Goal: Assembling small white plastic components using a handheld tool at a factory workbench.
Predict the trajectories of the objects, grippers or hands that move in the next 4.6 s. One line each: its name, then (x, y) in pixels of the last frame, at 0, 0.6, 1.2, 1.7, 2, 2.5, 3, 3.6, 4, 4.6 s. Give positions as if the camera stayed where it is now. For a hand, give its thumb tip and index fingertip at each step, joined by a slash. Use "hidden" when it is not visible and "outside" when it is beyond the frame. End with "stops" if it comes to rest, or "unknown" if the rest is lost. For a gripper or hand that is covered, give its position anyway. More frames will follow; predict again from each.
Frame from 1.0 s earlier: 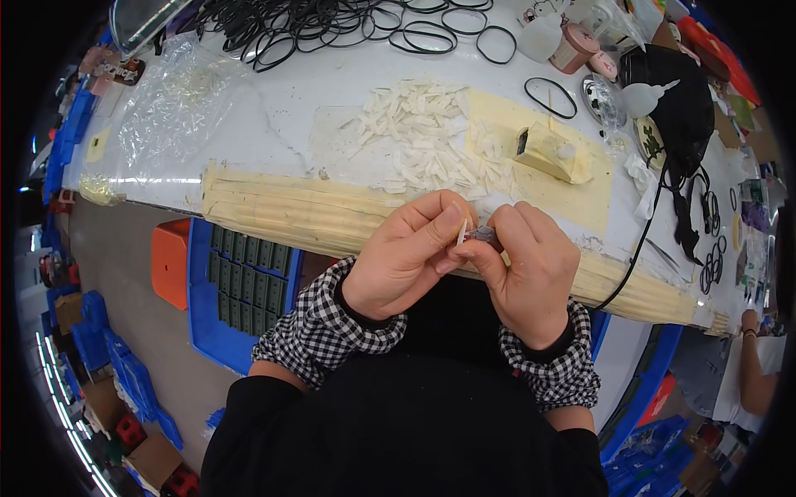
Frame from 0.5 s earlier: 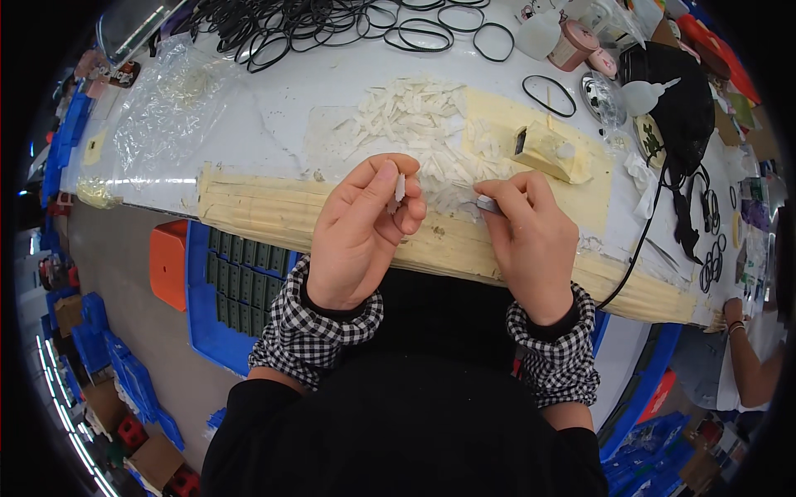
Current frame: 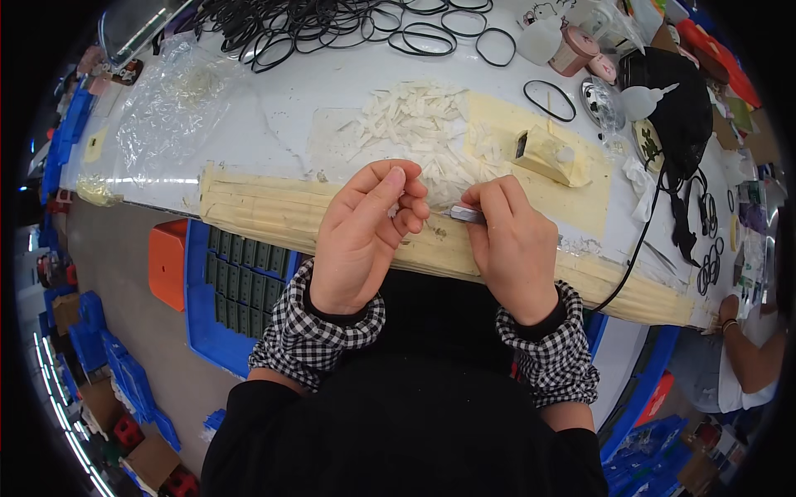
small metal blade tool: (466, 214) (502, 233) (529, 254) (492, 224) (482, 230) (480, 235) (480, 236) (486, 247) (502, 250) (495, 229)
small white plastic piece: hidden (462, 202) (468, 212) (453, 223) (457, 235) (457, 238) (457, 239) (454, 243) (460, 231) (454, 217)
left hand: (389, 173)/(415, 169) (440, 194)/(455, 188) (450, 203)/(458, 204) (442, 203)/(453, 218) (448, 218)/(457, 226) (450, 221)/(457, 228) (449, 221)/(461, 230) (448, 224)/(450, 237) (445, 211)/(452, 222) (440, 193)/(459, 211)
right hand: (477, 220)/(476, 201) (475, 218)/(484, 210) (486, 224)/(495, 217) (455, 251)/(488, 224) (453, 248)/(492, 239) (453, 251)/(488, 243) (453, 253)/(487, 243) (454, 257)/(493, 248) (466, 248)/(480, 239) (454, 250)/(489, 230)

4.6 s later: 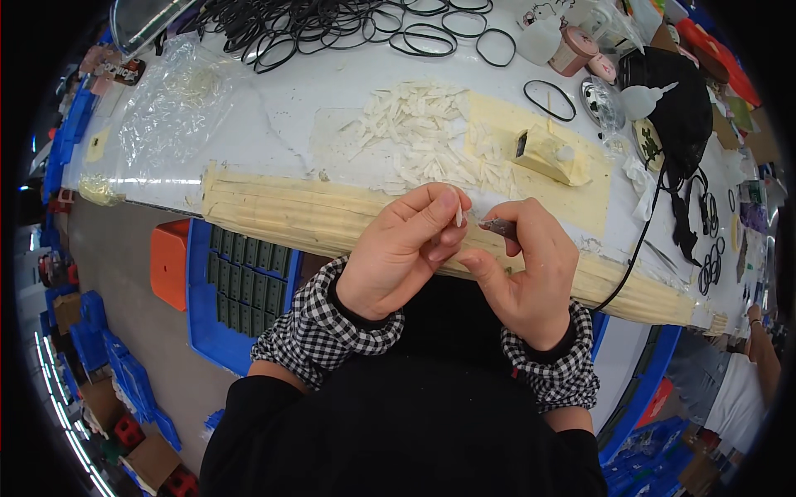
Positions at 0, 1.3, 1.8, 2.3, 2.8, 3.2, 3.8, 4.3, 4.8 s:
small metal blade tool: (499, 227) (485, 235) (485, 238) (485, 237) (485, 236) (484, 241) (543, 226) (532, 217) (512, 203)
small white plastic piece: (459, 215) (466, 235) (464, 236) (464, 236) (463, 236) (462, 236) (432, 218) (414, 199) hidden
bunch of small white plastic pieces: hidden hidden hidden hidden hidden hidden (429, 245) (404, 215) (410, 217)
left hand: (445, 191)/(463, 209) (456, 206)/(465, 222) (455, 209)/(464, 222) (454, 207)/(462, 221) (454, 208)/(461, 222) (451, 206)/(455, 227) (447, 200)/(435, 216) (399, 169)/(430, 175) (408, 175)/(432, 185)
right hand: (458, 248)/(493, 228) (451, 253)/(495, 242) (455, 250)/(503, 245) unknown

